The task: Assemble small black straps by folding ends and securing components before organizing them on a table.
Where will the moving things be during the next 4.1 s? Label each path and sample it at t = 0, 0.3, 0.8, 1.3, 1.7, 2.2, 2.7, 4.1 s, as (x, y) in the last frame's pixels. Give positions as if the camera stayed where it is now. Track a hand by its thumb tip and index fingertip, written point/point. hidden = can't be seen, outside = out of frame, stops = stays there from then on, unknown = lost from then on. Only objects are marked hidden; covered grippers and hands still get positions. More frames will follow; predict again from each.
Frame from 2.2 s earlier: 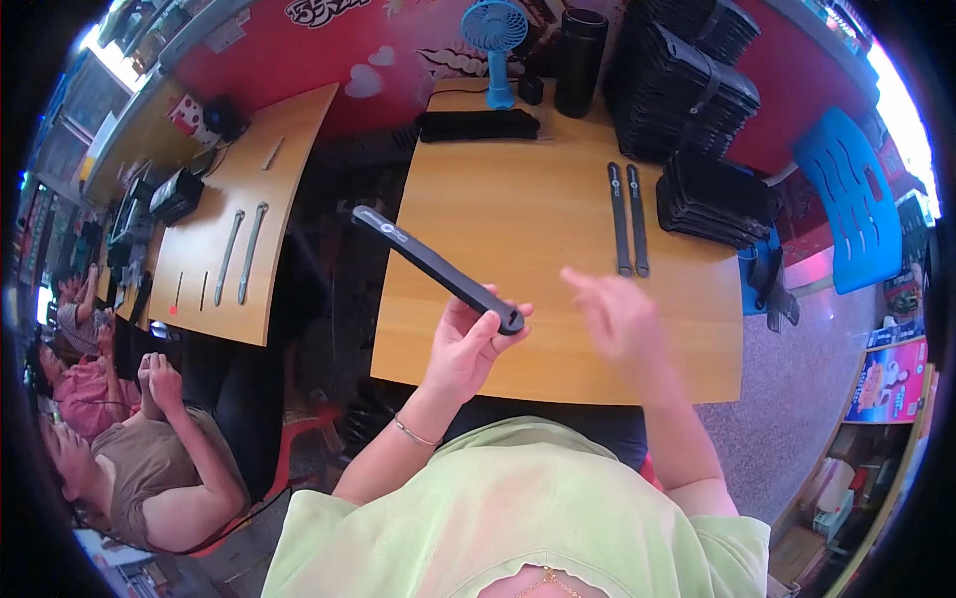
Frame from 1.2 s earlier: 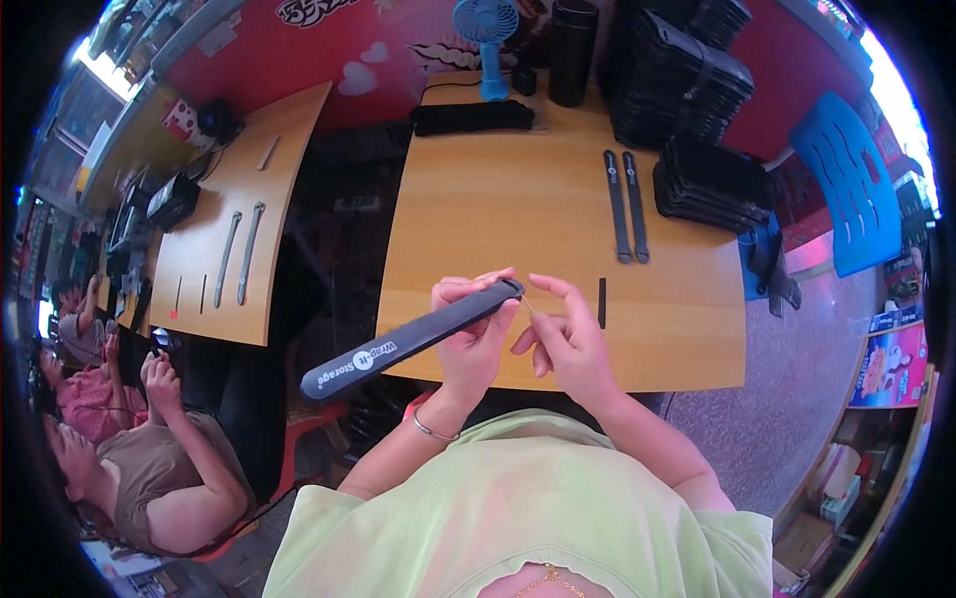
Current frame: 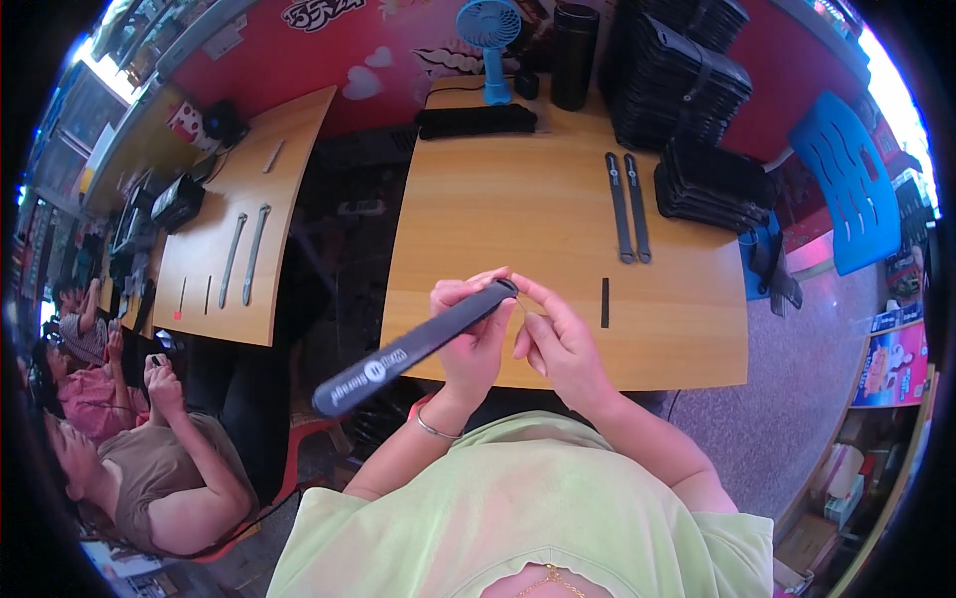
bunch of black logo straps: (418, 344) (410, 335) (411, 284) (443, 248) (451, 227) (452, 255) (509, 272) (525, 269)
thin wooden pick: (521, 308) (519, 299) hidden hidden hidden hidden (545, 272) (543, 284)
left hand: (513, 298)/(484, 283) (510, 297)/(483, 280) (508, 289)/(483, 267) (521, 295)/(499, 280) (528, 292)/(508, 267) (538, 288)/(519, 270) (542, 356)/(534, 326) (517, 327)/(523, 317)
right hand: (536, 312)/(519, 280) (531, 303)/(516, 273) (525, 289)/(520, 272) (534, 299)/(527, 288) (539, 291)/(530, 286) (547, 284)/(545, 278) (564, 278)/(561, 271) (543, 285)/(539, 289)

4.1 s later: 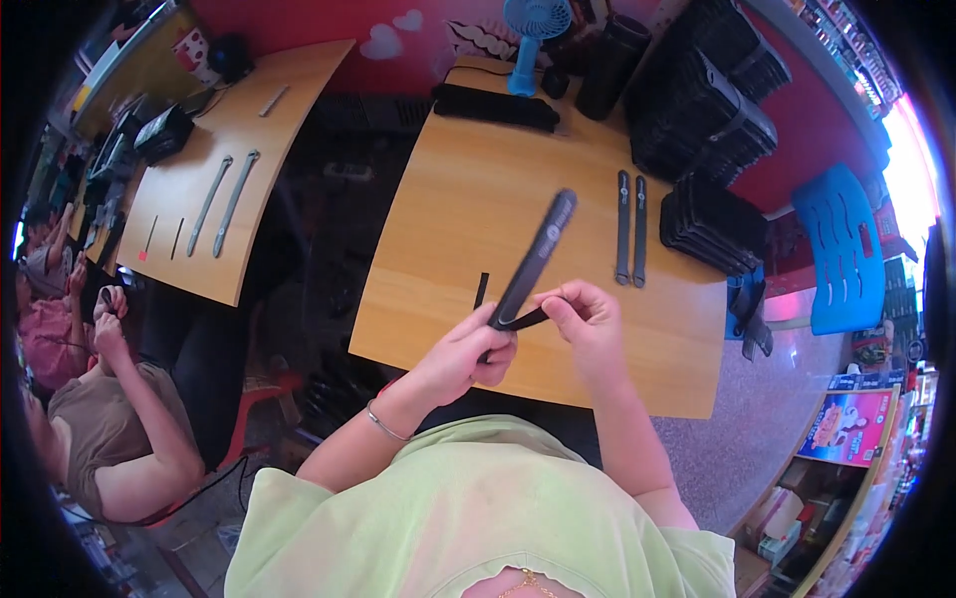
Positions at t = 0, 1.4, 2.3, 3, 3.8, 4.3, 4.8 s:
bunch of black logo straps: (527, 274) (451, 251) (424, 253) (406, 327) (417, 347) (415, 241) (460, 208)
black logo strap: (523, 317) (603, 211) stops
thin wooden pick: (547, 295) hidden hidden (519, 309) (520, 300) hidden hidden
left hand: (509, 332)/(516, 323) (455, 289)/(484, 267) (500, 290)/(496, 261) (514, 298)/(491, 276) (514, 288)/(491, 272) (508, 278)/(484, 246) (516, 286)/(504, 244)
right hand: (546, 296)/(541, 298) (596, 264)/(603, 250) (543, 328)/(534, 289) (533, 319)/(527, 276) (528, 299)/(524, 269) (533, 289)/(530, 272) (533, 295)/(529, 286)

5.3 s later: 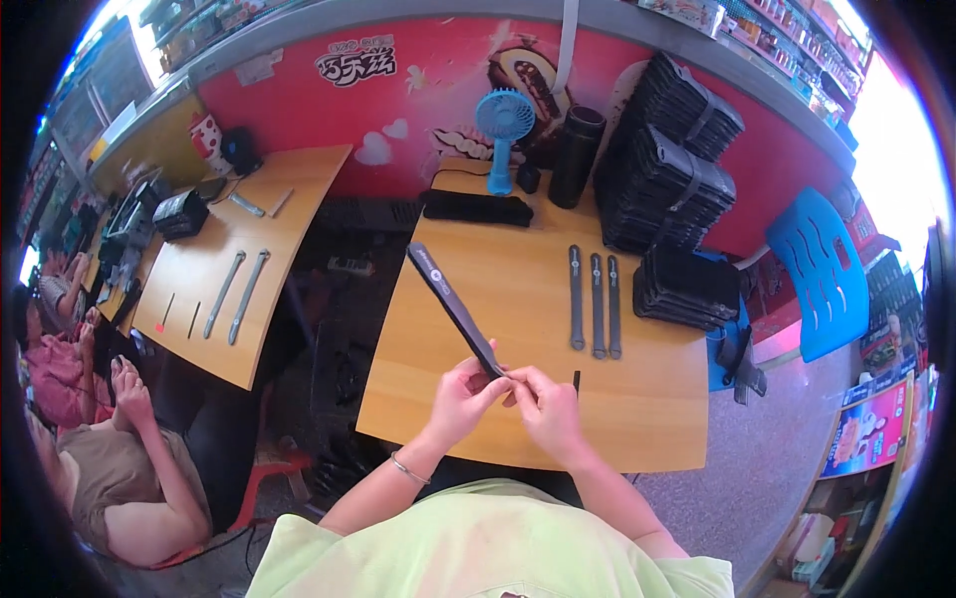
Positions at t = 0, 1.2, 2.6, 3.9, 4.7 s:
bunch of black logo straps: (456, 311) (505, 342) (395, 401) (425, 294) (417, 292)
black logo strap: hidden hidden (610, 226) (554, 287) (554, 293)
left hand: (508, 377)/(498, 342) (501, 395)/(508, 379) (380, 442)/(386, 447) (430, 326)/(441, 332) (426, 325)/(437, 331)
right hand: (518, 379)/(512, 372) (523, 418)/(519, 399) (664, 206)/(663, 198) (553, 325)/(561, 316) unknown

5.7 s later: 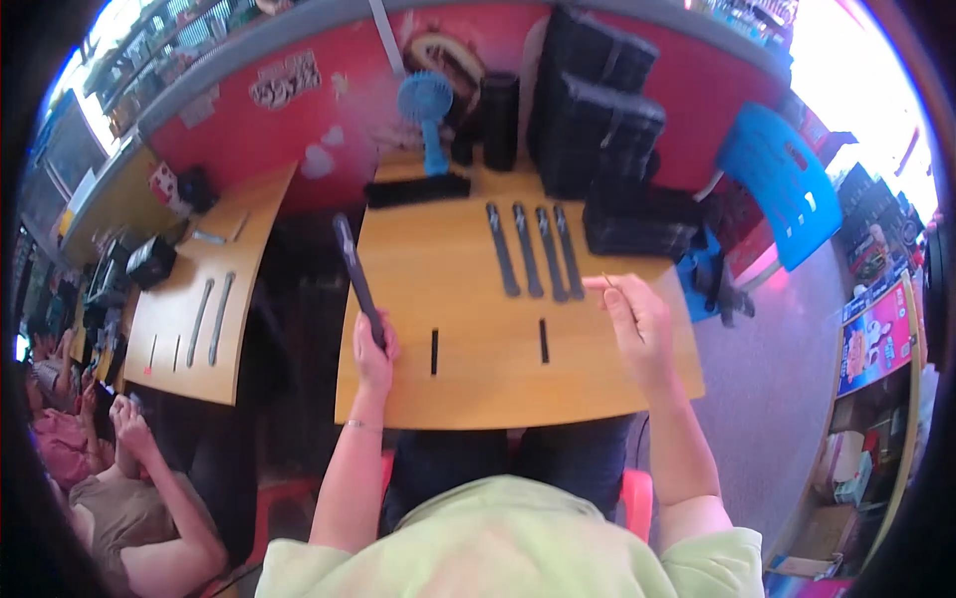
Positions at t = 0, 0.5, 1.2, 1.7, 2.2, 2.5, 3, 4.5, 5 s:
bunch of black logo straps: (360, 281) (381, 274) (484, 196) (469, 190) (401, 303) (458, 285) (670, 290) (643, 303) (594, 273)
thin wooden pick: (608, 283) (608, 303) (607, 319) (604, 318) hidden hidden hidden hidden hidden
left hand: (368, 312)/(390, 314) (378, 296)/(401, 301) (481, 225)/(493, 234) (466, 221)/(481, 230) (419, 330)/(446, 323) (481, 324)/(502, 309) (521, 53)/(519, 21) (335, 3)/outside (518, 299)/(528, 268)
right hand: (622, 296)/(606, 287) (628, 319)/(625, 317) (613, 324)/(614, 324) (612, 324)/(612, 322) (577, 334)/(574, 320) (497, 363)/(508, 304) (654, 326)/(663, 310) (651, 338)/(660, 322) (600, 322)/(607, 287)

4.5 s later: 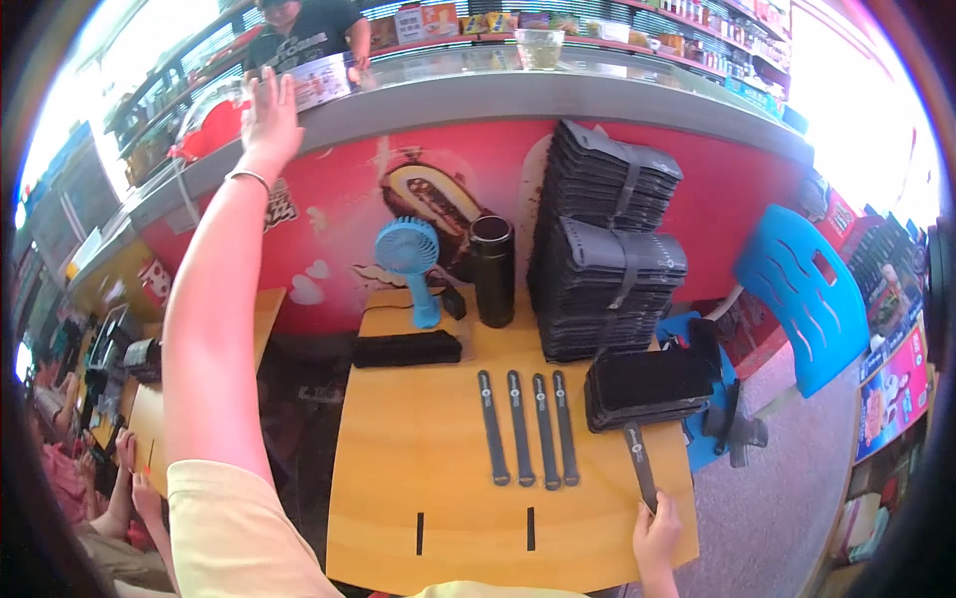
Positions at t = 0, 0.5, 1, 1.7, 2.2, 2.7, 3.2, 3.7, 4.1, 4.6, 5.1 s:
bunch of black logo straps: (642, 469) (585, 471) (349, 490) (345, 483) (337, 489) (324, 520) (349, 565) (342, 473) (367, 458) (361, 472) (396, 470)
thin wooden pick: hidden hidden hidden hidden (433, 530) (437, 530) (427, 523) (415, 509) hidden hidden hidden
pale printed box: (315, 82) (270, 114) hidden hidden hidden hidden hidden hidden hidden hidden hidden
left hand: (295, 124)/(292, 70) (496, 521)/(508, 490) (401, 522)/(413, 500) (402, 517)/(400, 481) (408, 519)/(395, 488) (419, 525)/(394, 501) (429, 534)/(404, 520) (415, 514)/(396, 471) (431, 524)/(409, 480) (436, 517)/(421, 492) (455, 541)/(454, 551)
right hand: (647, 505)/(658, 489) (588, 517)/(597, 486) (466, 555)/(466, 512) (457, 545)/(428, 521) (470, 545)/(437, 524) (467, 542)/(441, 515) (437, 539)/(433, 505) (435, 521)/(427, 505) (445, 524)/(436, 518) (444, 523)/(436, 515) (467, 505)/(462, 497)

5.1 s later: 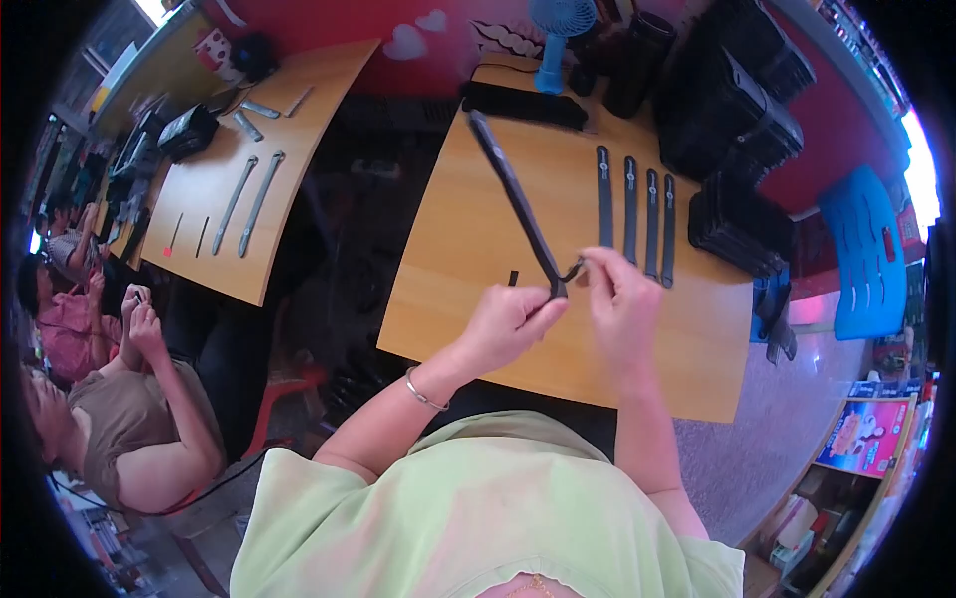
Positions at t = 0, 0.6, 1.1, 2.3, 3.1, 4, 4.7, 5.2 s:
bunch of black logo straps: (520, 205) (498, 230) (546, 246) (430, 352) (425, 248) (439, 227) (407, 249) (398, 322)
black logo strap: hidden hidden (549, 241) (635, 144) (572, 219) (577, 198) stops
thin wooden pick: hidden (549, 316) hidden (691, 145) hidden (539, 293) (526, 291) (516, 291)
left hand: (567, 305)/(555, 322) (515, 285)/(527, 268) (541, 307)/(546, 298) (405, 382)/(426, 384) (416, 297)/(448, 295) (501, 273)/(509, 239) (509, 279)/(499, 246) (507, 280)/(493, 262)
right hand: (601, 257)/(598, 246) (573, 327)/(569, 298) (547, 323)/(547, 293) (675, 146)/(671, 144) (565, 283)/(575, 261) (565, 298)/(553, 274) (557, 312)/(547, 282) (529, 307)/(525, 269)

